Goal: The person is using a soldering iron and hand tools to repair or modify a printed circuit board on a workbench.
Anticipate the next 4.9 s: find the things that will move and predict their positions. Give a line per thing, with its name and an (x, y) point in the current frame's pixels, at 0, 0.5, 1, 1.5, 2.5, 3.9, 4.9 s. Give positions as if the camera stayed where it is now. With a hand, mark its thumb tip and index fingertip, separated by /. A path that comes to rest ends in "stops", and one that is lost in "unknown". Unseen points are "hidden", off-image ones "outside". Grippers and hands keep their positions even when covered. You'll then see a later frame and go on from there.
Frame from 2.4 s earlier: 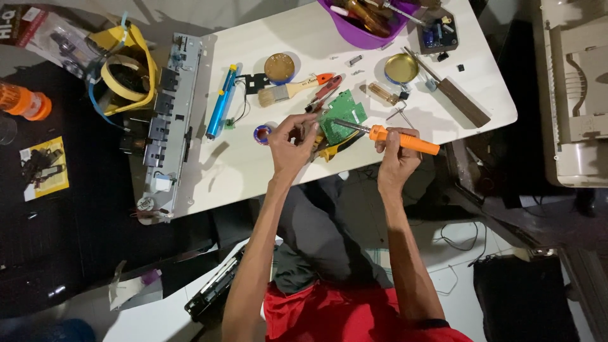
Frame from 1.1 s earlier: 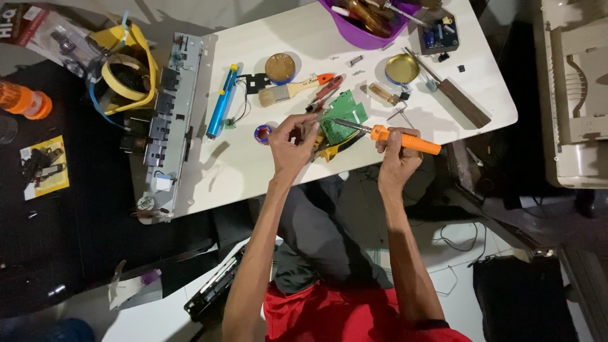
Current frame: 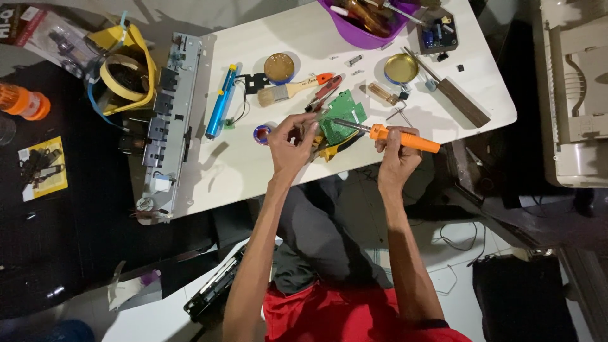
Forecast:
right hand: (396, 129)/(391, 131) (395, 129)/(389, 131) (396, 129)/(390, 131) (396, 130)/(389, 131) (399, 121)/(390, 125) (400, 121)/(391, 125) (409, 118)/(400, 121)

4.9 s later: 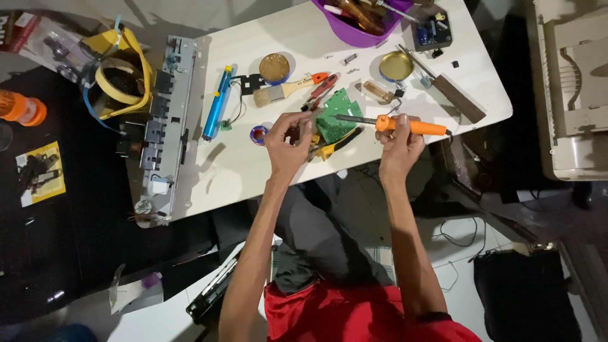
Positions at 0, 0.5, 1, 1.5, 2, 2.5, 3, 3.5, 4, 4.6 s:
orange soldering iron: (395, 124) (393, 110) stops
right hand: (404, 116)/(395, 118) (402, 98)/(394, 107) (398, 101)/(392, 112) (397, 101)/(388, 110) stops

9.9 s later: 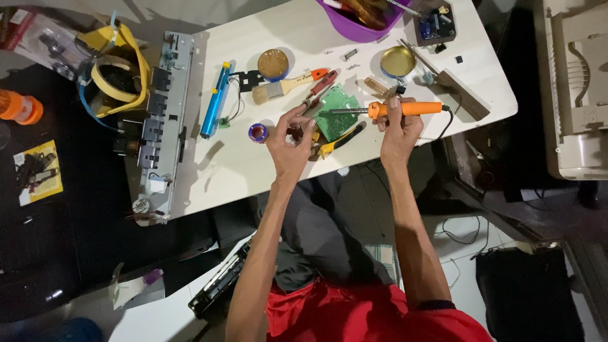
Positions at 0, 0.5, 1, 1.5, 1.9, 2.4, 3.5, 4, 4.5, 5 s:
orange soldering iron: (388, 109) (387, 109) (388, 110) (388, 110) (388, 110) (399, 108) (381, 137) stops
right hand: (394, 99)/(387, 108) (395, 99)/(388, 109) (394, 99)/(388, 109) (395, 99)/(387, 109) (395, 100)/(388, 110) (414, 100)/(404, 106) (376, 135)/(380, 133) stops

